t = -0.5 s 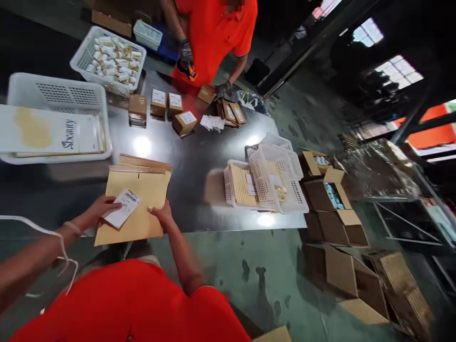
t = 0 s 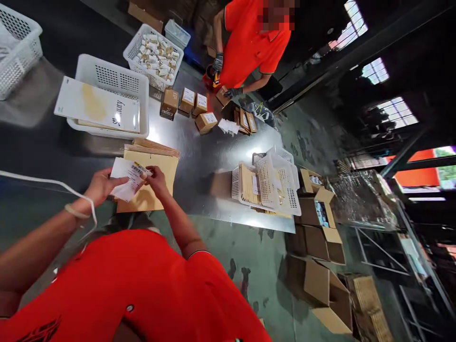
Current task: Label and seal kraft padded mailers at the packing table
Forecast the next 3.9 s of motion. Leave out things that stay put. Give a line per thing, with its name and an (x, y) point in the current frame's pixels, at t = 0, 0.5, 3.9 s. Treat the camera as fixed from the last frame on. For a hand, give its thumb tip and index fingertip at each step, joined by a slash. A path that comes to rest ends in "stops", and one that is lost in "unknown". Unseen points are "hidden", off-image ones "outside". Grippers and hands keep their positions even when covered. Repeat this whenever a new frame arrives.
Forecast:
bunch of white shipping labels: (128, 179) hidden (94, 225)
single white shipping label: hidden (101, 184) (147, 185)
right hand: (139, 173)/(146, 171) (106, 169)/(111, 173) (143, 199)/(140, 194)

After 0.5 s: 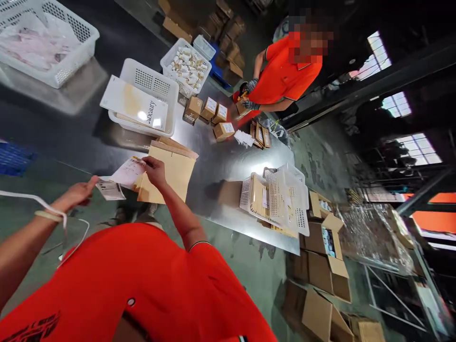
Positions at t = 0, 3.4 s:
single white shipping label: (129, 172) (164, 181)
right hand: (135, 159)/(139, 164) (159, 193)/(156, 188)

